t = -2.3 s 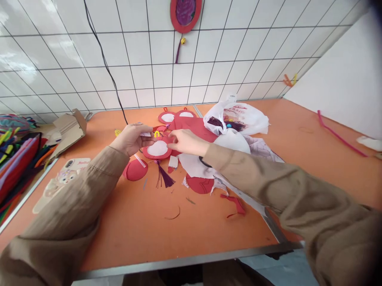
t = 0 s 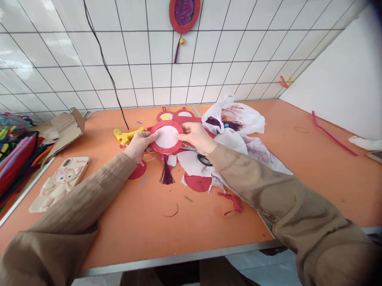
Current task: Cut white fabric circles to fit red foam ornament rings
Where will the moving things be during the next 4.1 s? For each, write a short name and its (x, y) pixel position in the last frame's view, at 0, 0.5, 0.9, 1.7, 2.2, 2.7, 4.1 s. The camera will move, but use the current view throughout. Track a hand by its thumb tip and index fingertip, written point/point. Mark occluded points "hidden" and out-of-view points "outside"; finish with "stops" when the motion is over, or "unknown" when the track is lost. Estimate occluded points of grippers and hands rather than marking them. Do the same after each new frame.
left hand: (164, 133)/(155, 141) (166, 138)/(155, 143) (164, 139)/(158, 143) (166, 139)/(160, 142) (168, 138)/(161, 141) (169, 143)/(161, 141) (168, 142)/(161, 144)

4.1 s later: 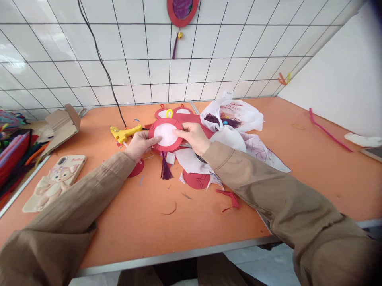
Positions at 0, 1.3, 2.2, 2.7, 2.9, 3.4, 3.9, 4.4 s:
red foam ring: (166, 134) (159, 148) (175, 152) (185, 155) (187, 151) (184, 131) (161, 144) hidden
white fabric circle: (166, 134) (159, 147) (164, 148) stops
red ornament base with purple tassel: (166, 141) (156, 153) stops
pink patterned fabric: (260, 149) (267, 130) (215, 146) (212, 150) (210, 148) (213, 152) (212, 136) (207, 131)
left hand: (165, 140)/(158, 141) (153, 149)/(145, 149) (188, 139)/(180, 146) (180, 154)/(177, 157) (192, 169)/(180, 170) (176, 140)/(160, 142) (156, 155)/(154, 151) unknown
right hand: (172, 130)/(178, 134) (276, 117)/(274, 119) (222, 116)/(210, 126) (209, 125)/(207, 131) (212, 120)/(210, 121) (211, 126)/(209, 125) (211, 123)/(215, 126) (206, 119)/(207, 121)

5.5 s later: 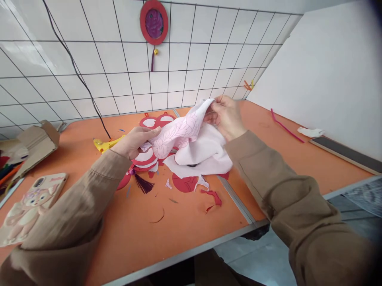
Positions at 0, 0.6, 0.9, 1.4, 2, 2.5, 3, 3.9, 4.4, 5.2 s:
red foam ring: (144, 156) (144, 156) (144, 156) (144, 156) (144, 156) (144, 156) (144, 156) (144, 156) (144, 156) (139, 162)
pink patterned fabric: (186, 133) (174, 137) (169, 133) (171, 133) (181, 146) (178, 162) (177, 162) (179, 156) (180, 145) (182, 157)
left hand: (165, 129)/(160, 138) (154, 129)/(153, 132) (152, 125)/(152, 126) (154, 131)/(157, 126) (159, 135)/(161, 132) (158, 153)/(156, 154) (137, 153)/(133, 148) (139, 148)/(139, 148) (153, 124)/(153, 139) (136, 153)/(133, 152)
right hand: (209, 103)/(210, 105) (186, 128)/(188, 132) (185, 143)/(183, 146) (182, 147)/(184, 147) (214, 121)/(228, 131) (171, 137)/(152, 135) (173, 141)/(166, 146) (176, 129)/(170, 133) (185, 121)/(177, 123) (161, 152)/(156, 155)

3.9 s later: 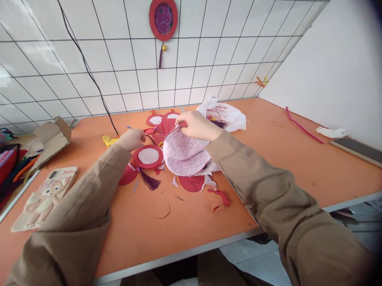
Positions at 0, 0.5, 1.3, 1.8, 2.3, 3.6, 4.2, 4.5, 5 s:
red foam ring: (148, 156) (148, 156) (146, 159) (133, 154) (117, 148) (145, 137) (146, 151) (146, 164) (146, 164)
white fabric circle: (149, 156) (149, 156) (149, 156) (151, 158) (152, 159) (174, 208) stops
pink patterned fabric: (185, 154) (186, 143) (189, 155) (194, 146) (194, 146) (194, 146) (187, 156) stops
left hand: (146, 145)/(145, 145) (161, 121)/(160, 136) (142, 150)/(140, 149) unknown
right hand: (183, 126)/(177, 130) (193, 118)/(184, 120) (167, 149)/(162, 152) (158, 157)/(165, 154) (162, 151)/(163, 152) (171, 170)/(177, 172) (177, 169)/(186, 164) (182, 155)/(186, 154) (178, 152)/(183, 154)

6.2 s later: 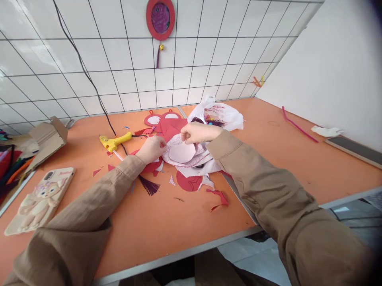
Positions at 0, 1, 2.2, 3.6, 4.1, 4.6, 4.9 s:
white fabric circle: (182, 151) (204, 165) (177, 202) stops
pink patterned fabric: (190, 156) (177, 151) (179, 150) (198, 139) (197, 136) (196, 138) (200, 117)
left hand: (165, 149)/(167, 149) (158, 152)/(154, 151) (164, 135)/(166, 125) (166, 151)/(170, 145) (160, 129)/(155, 133) (155, 116)/(153, 127) (151, 111)/(151, 121)
right hand: (189, 142)/(185, 142) (185, 159)/(175, 167) (183, 152)/(169, 153) unknown

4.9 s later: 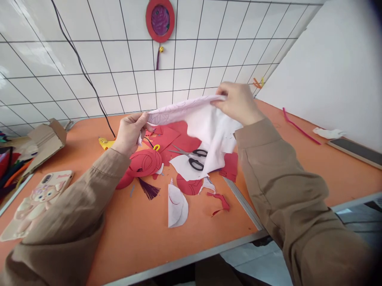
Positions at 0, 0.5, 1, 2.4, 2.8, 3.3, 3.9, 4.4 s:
pink patterned fabric: (200, 119) (193, 141) (185, 146) (184, 153) (188, 147) (189, 147) (186, 153) (186, 154)
small patterned fabric scrap: hidden hidden hidden (157, 148) (155, 158) (139, 206) stops
left hand: (151, 113)/(150, 123) (164, 155)/(162, 155) (162, 163)/(159, 164) (163, 124)/(161, 139) (155, 151)/(152, 153) (147, 161)/(149, 165) (141, 152)/(139, 151) (143, 151)/(142, 149)
right hand: (213, 102)/(217, 101) (203, 128)/(207, 133) (190, 154)/(190, 155) (159, 146)/(164, 148) (157, 155)/(163, 158) (170, 168)/(172, 166) (174, 145)/(167, 146) (175, 144)/(172, 146)

